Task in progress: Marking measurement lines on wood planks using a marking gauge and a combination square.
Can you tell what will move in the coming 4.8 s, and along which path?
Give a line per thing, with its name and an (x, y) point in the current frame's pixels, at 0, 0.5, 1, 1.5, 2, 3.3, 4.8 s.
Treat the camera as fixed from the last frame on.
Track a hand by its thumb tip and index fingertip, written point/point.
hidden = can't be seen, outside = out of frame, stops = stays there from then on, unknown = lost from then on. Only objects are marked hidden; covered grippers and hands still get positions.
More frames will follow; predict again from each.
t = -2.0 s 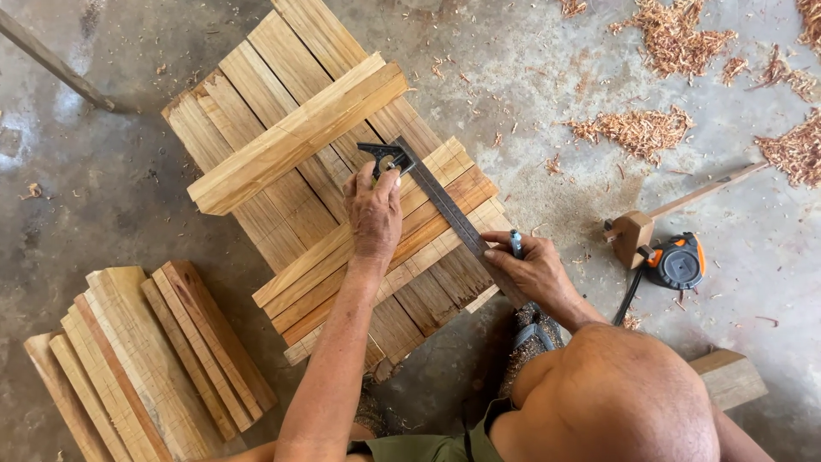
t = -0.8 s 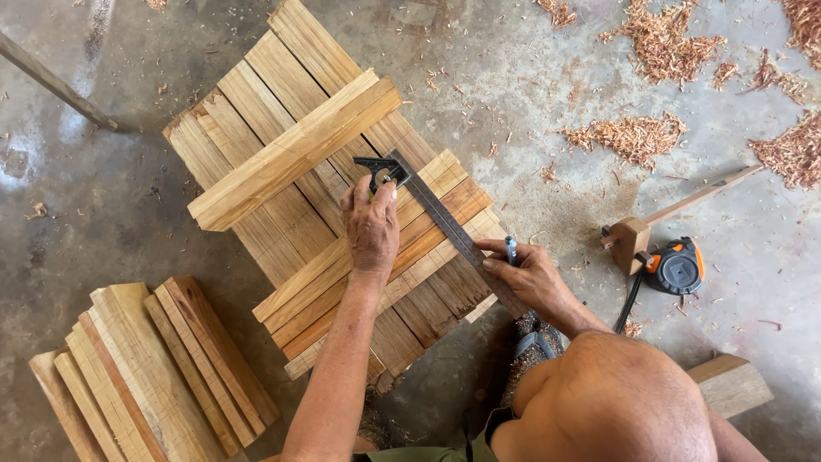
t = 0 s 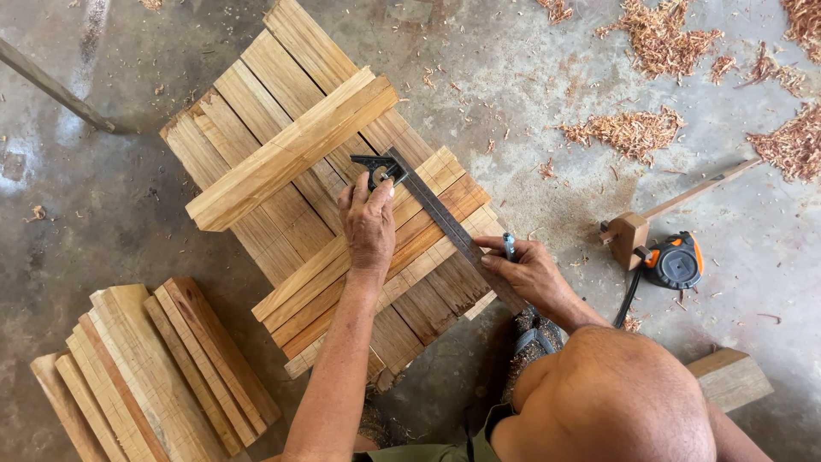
combination square with black head and steel blade: (435, 209) (436, 209) (436, 211) (436, 210) (437, 209) (420, 226) (406, 234)
blue-grey marking pen: (508, 246) (510, 247) (511, 247) (512, 177) (440, 172) (500, 276) (480, 273)
left hand: (390, 194)/(391, 181) (391, 194)/(392, 182) (429, 209)/(390, 187) (441, 216)/(389, 183) (444, 215)/(390, 183) (375, 212)/(376, 203) (365, 221)/(365, 211)
right hand: (485, 260)/(476, 244) (486, 260)/(476, 243) (487, 261)/(477, 245) (490, 165)/(478, 176) (431, 180)/(423, 168) (480, 288)/(476, 276) (459, 288)/(450, 269)

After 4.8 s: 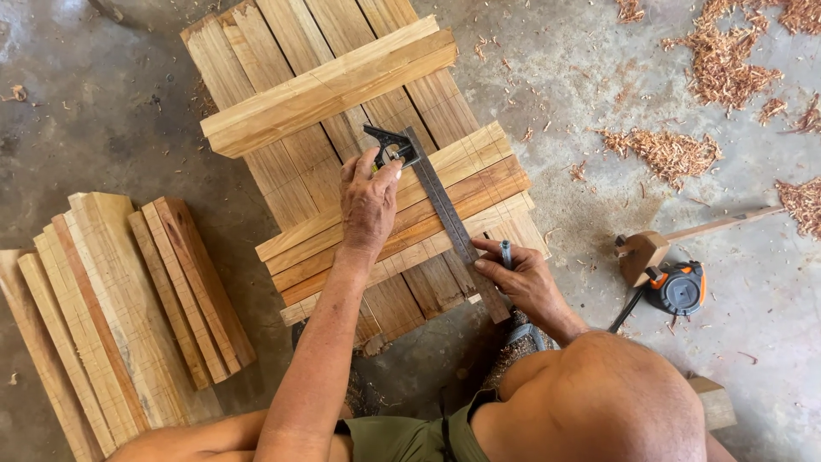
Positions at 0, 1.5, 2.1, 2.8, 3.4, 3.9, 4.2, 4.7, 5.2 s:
blue-grey marking pen: (505, 254) (465, 172) (495, 223) (514, 253) (504, 251) (504, 252) (504, 251) (531, 210) (455, 177)
left hand: (398, 176)/(400, 166) (446, 205)/(402, 162) (444, 208)/(403, 165) (388, 182)/(394, 170) (391, 180)/(393, 169) (391, 181)/(393, 169) (392, 180)/(393, 168) (432, 202)/(396, 168) (434, 201)/(398, 167)
right hand: (481, 265)/(474, 245) (452, 167)/(444, 161) (482, 226)/(471, 213) (487, 259)/(483, 253) (472, 260)/(467, 248) (471, 259)/(466, 247) (471, 260)/(466, 247) (525, 186)/(504, 197) (447, 180)/(435, 172)

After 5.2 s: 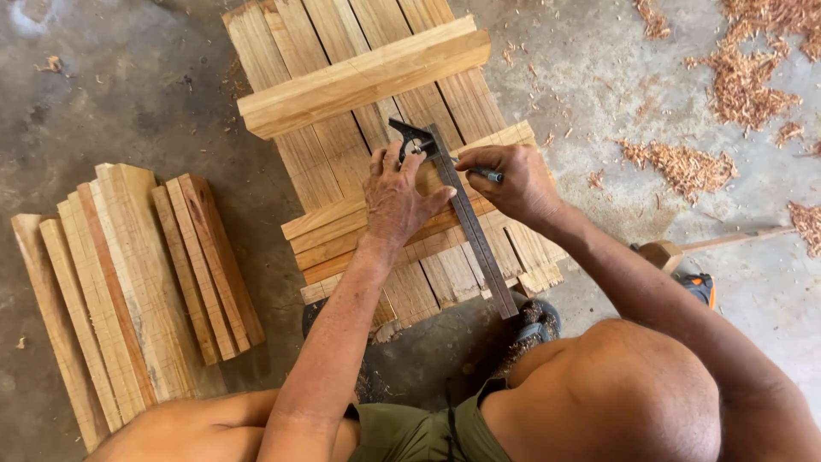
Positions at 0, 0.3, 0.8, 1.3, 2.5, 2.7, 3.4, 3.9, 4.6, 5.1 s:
combination square with black head and steel blade: (457, 196) (458, 194) (458, 197) (429, 207) (433, 202) (434, 204) (433, 206) (433, 204) (421, 212) (425, 210)
blue-grey marking pen: (481, 171) (510, 212) (525, 201) (499, 251) (497, 249) (510, 238) (451, 179) (482, 234) (495, 256) (490, 254)
left hand: (454, 194)/(422, 158) (455, 194)/(421, 159) (447, 186)/(420, 161) (388, 184)/(392, 174) (393, 180)/(397, 170) (423, 201)/(396, 169) (429, 211)/(395, 168) (431, 211)/(396, 167) (383, 188)/(387, 179) (388, 185)/(390, 175)
right hand: (472, 172)/(461, 164) (496, 214)/(486, 207) (502, 213)/(499, 210) (472, 263)/(469, 258) (468, 258)/(462, 251) (487, 244)/(482, 248) (437, 180)/(430, 172) (468, 240)/(460, 230) (469, 266)/(466, 262) (460, 266)/(455, 259)

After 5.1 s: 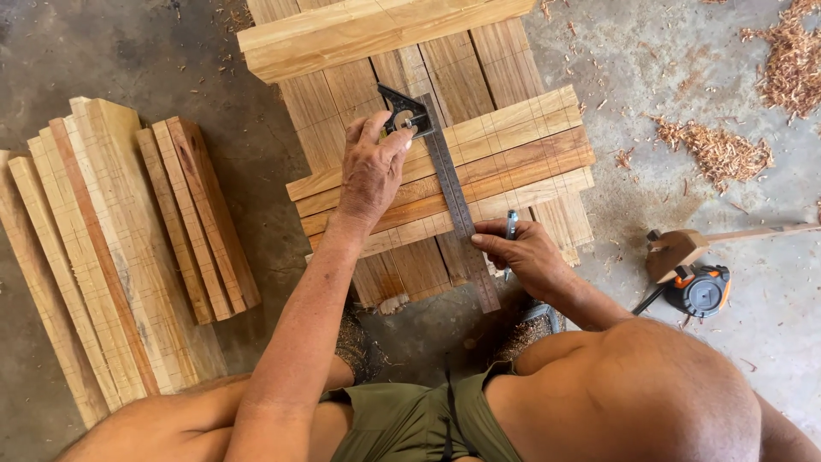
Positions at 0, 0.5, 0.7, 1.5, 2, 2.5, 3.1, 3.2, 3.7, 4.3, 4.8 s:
combination square with black head and steel blade: (445, 176) (447, 174) (445, 174) (447, 175) (444, 173) (412, 190) (404, 189) (409, 193) stops
blue-grey marking pen: (511, 228) (512, 228) (518, 221) (479, 156) (501, 191) (584, 106) (611, 359) (513, 308) (468, 252) stops
left hand: (406, 146)/(410, 134) (408, 146)/(412, 135) (439, 169)/(408, 134) (448, 176)/(411, 127) (444, 173)/(407, 126) (370, 159)/(372, 152) (363, 162)/(367, 154) (371, 162)/(373, 153) stops
right hand: (478, 239)/(472, 232) (480, 238)/(474, 230) (495, 228)/(497, 234) (463, 155)/(452, 148) (486, 204)/(478, 192) (542, 122)/(528, 120) (566, 352)/(558, 331) (495, 305)/(500, 290) (440, 251)/(438, 242) stops

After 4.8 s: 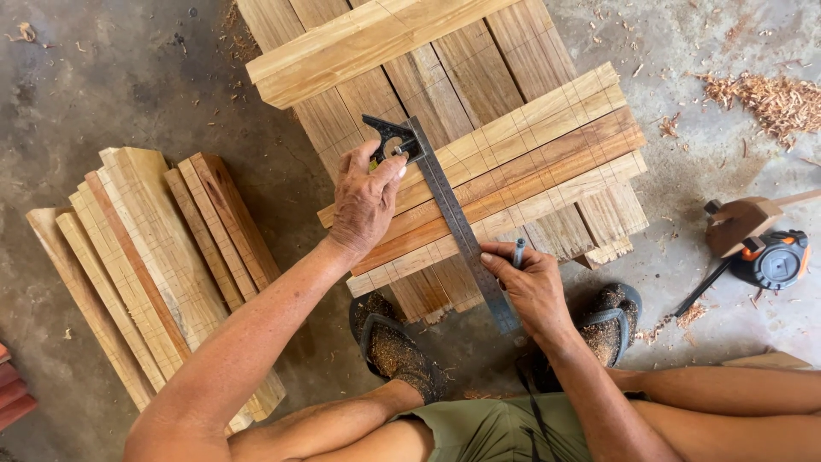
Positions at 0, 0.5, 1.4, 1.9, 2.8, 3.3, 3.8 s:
blue-grey marking pen: (518, 255) (519, 254) (506, 182) (473, 176) (531, 249) (514, 257) (515, 256)
left hand: (403, 173)/(403, 161) (402, 172)/(403, 160) (448, 207)/(404, 156) (449, 206)/(404, 157) (390, 176)/(388, 173) (398, 175)/(395, 171) (402, 177)/(398, 172)
right hand: (487, 258)/(479, 248) (487, 258)/(481, 248) (480, 173)/(472, 170) (451, 179)/(446, 166) (506, 247)/(503, 246) (481, 259)/(477, 251) (482, 257)/(480, 252)

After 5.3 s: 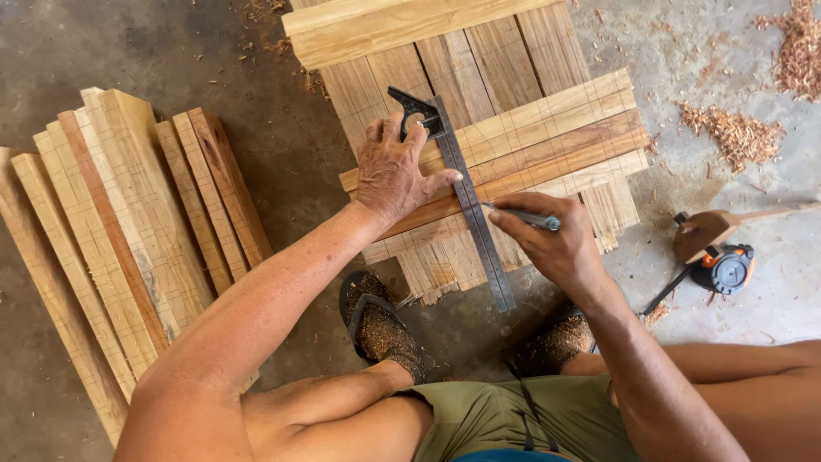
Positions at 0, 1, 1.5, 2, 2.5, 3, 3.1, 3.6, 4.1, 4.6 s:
combination square with black head and steel blade: (459, 177) (435, 184) (435, 186) (434, 186) (433, 183) (437, 184) (435, 181) (420, 186) stops
blue-grey marking pen: (526, 216) (495, 241) (496, 241) (493, 161) (479, 196) (525, 216) (525, 223) (487, 246) stops
left hand: (460, 179)/(418, 134) (397, 159)/(395, 147) (418, 170)/(397, 149) (436, 191)/(397, 147) (435, 189)/(395, 151) (410, 162)/(392, 150) (396, 156)/(389, 151) (384, 158)/(380, 154) stops
right hand: (502, 214)/(501, 205) (466, 244)/(461, 240) (466, 245)/(462, 243) (473, 154)/(468, 152) (463, 194)/(453, 184) (496, 208)/(490, 214) (499, 217)/(490, 223) (453, 249)/(451, 240) stops

